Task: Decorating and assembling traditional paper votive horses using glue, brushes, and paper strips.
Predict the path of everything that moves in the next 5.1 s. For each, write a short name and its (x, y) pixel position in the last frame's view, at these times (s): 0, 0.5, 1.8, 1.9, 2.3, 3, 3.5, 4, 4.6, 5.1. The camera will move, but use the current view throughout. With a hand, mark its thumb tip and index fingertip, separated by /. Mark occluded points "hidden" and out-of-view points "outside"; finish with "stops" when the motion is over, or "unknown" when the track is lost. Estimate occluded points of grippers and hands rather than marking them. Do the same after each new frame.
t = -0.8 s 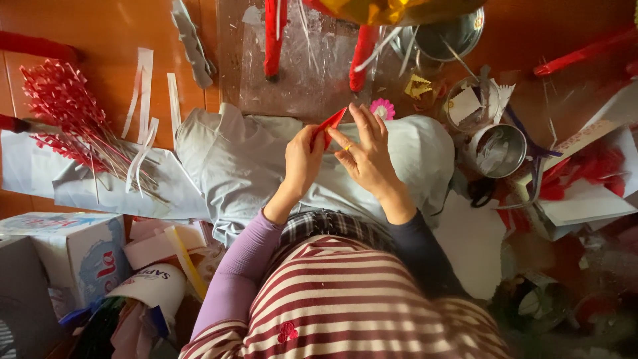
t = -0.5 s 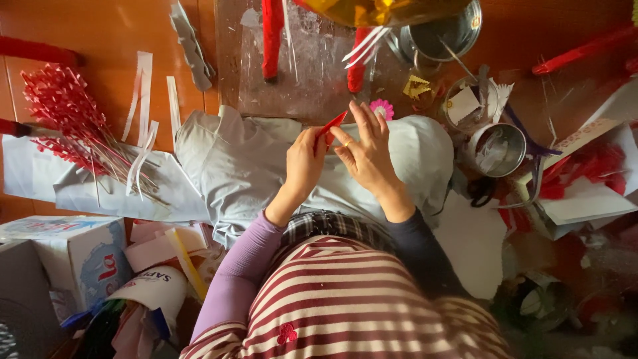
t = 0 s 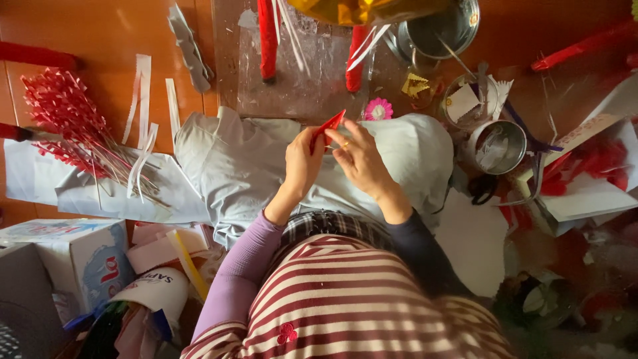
folded red paper cone: (328, 128) (328, 129) (326, 128) (325, 133) (326, 140) (317, 146) (323, 146) (322, 153) (312, 154) (312, 148)
small wooden glue spreader: (335, 148) (340, 147) (341, 136) (344, 135) (338, 142) hidden hidden hidden hidden hidden
left hand: (321, 135)/(323, 131) (319, 138)/(322, 132) (316, 139)/(325, 127) (314, 140)/(324, 130) (314, 134)/(324, 141) (313, 133)/(315, 142) (318, 133)/(318, 143) (314, 137)/(309, 144) (308, 138)/(312, 146) (300, 140)/(303, 143)
right hand: (337, 150)/(329, 130) (331, 149)/(331, 128) (347, 142)/(335, 141) (351, 137)/(343, 129) (344, 145)/(337, 134) (331, 160)/(321, 146) (339, 167)/(336, 160) (334, 171)/(331, 166) (328, 170)/(326, 168) (333, 164)/(337, 166)

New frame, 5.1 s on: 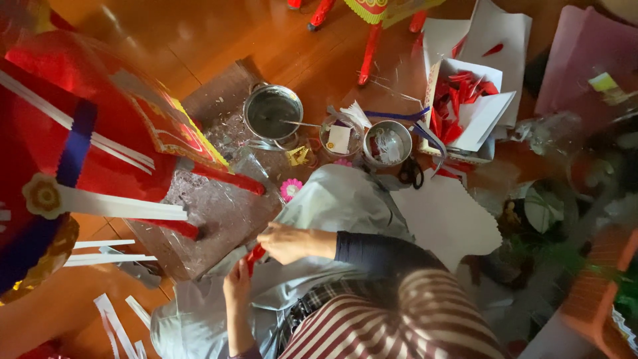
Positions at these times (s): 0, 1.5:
folded red paper cone: (254, 257) (241, 261)
left hand: (242, 260)/(249, 258) (236, 273)/(240, 268)
right hand: (275, 256)/(280, 255) (268, 128)/(253, 149)

